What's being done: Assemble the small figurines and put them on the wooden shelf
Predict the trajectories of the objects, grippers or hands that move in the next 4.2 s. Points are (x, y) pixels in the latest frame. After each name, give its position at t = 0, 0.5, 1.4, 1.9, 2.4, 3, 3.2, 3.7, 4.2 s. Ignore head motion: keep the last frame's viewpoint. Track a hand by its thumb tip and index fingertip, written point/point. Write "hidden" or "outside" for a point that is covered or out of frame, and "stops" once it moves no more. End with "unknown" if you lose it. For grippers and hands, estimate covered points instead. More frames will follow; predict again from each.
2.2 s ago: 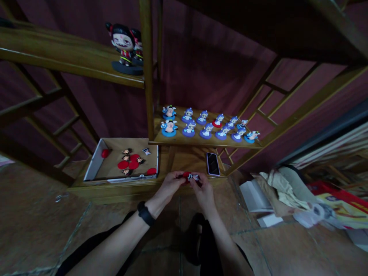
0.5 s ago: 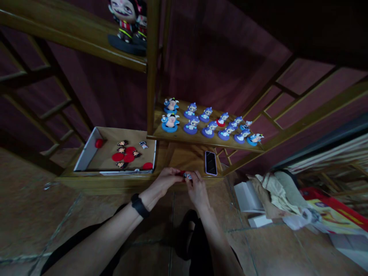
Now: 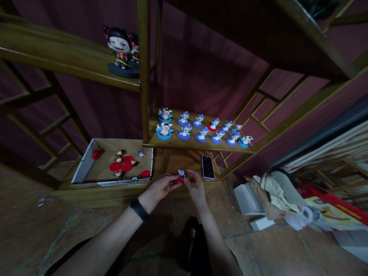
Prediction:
left hand: (180, 178)/(180, 175) (181, 177)/(182, 175) (180, 178)/(181, 176) (181, 178)/(182, 177) (185, 180)/(185, 176) (185, 179)/(186, 176) (185, 180)/(186, 178) stops
right hand: (185, 180)/(186, 172) (187, 179)/(186, 174) (188, 179)/(187, 177) (189, 180)/(188, 178) stops

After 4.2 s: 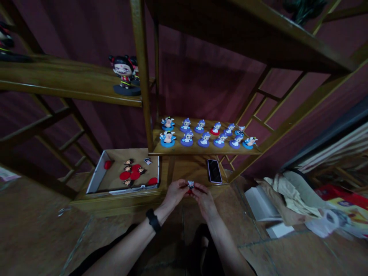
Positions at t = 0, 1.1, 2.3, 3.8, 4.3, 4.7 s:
round red figurine base: (190, 190) hidden (190, 192) (189, 190) (192, 182) (190, 187)

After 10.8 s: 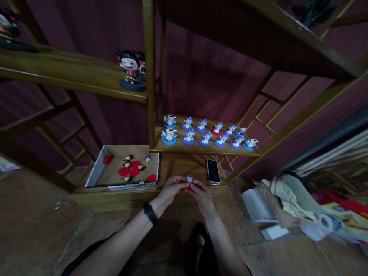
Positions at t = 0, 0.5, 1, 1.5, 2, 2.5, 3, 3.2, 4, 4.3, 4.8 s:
small white-haired figurine: (189, 180) (191, 182) (192, 183) (191, 181) (191, 182) (186, 213) (178, 218) (179, 218) (179, 217) (179, 216) (179, 220)
round red figurine base: (188, 188) (189, 187) (193, 178) (190, 188) (190, 189) (183, 224) (177, 228) (176, 228) (178, 228) (178, 226) (178, 232)
left hand: (191, 185)/(190, 182) (190, 183)/(190, 179) (192, 181)/(192, 178) (191, 181)/(191, 179) (192, 187)/(192, 184) (186, 219)/(185, 211) (178, 225)/(179, 216) (177, 223)/(177, 216) (177, 224)/(178, 217) (179, 224)/(179, 215) (179, 229)/(179, 219)
right hand: (193, 186)/(193, 183) (196, 185)/(195, 181) (199, 183)/(199, 180) (196, 185)/(194, 180) (194, 189)/(194, 184) (190, 223)/(189, 212) (181, 228)/(181, 219) (181, 228)/(181, 219) (183, 227)/(184, 219) (183, 224)/(184, 217) (181, 229)/(183, 222)

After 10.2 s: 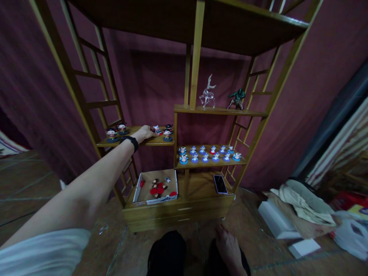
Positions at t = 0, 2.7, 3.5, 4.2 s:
small black-haired figurine: (155, 186) hidden (189, 198) (190, 195)
left hand: (163, 135)/(158, 134) (158, 181)/(155, 180) (169, 188)/(169, 187) (154, 190)/(152, 186)
right hand: (221, 235)/(215, 233) (190, 209)/(186, 208) (189, 191)/(187, 194) (189, 194)/(188, 193)

